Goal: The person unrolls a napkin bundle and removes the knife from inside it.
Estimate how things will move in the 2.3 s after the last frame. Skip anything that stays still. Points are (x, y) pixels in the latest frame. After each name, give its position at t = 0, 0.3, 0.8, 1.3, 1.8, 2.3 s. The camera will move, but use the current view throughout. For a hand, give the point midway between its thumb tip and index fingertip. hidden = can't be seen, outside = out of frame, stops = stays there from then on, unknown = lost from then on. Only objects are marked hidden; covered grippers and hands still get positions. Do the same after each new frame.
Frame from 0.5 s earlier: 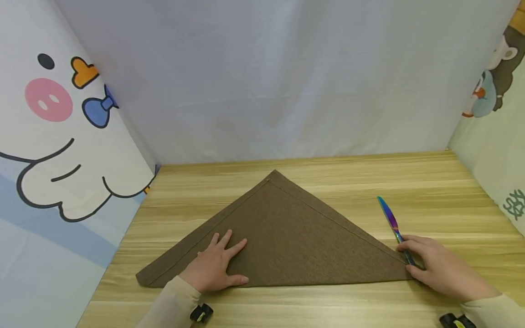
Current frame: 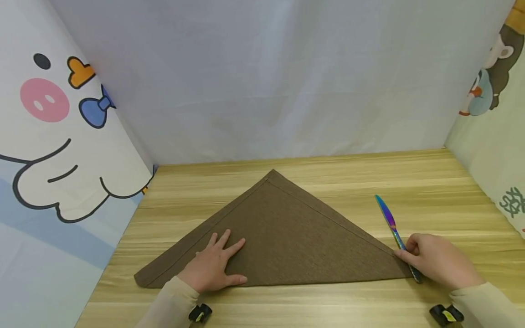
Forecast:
iridescent table knife: (397, 235) (397, 235) (397, 230) (405, 211) (394, 203) (390, 204)
right hand: (388, 249) (391, 249) (397, 241) (403, 223) (390, 214) (382, 215)

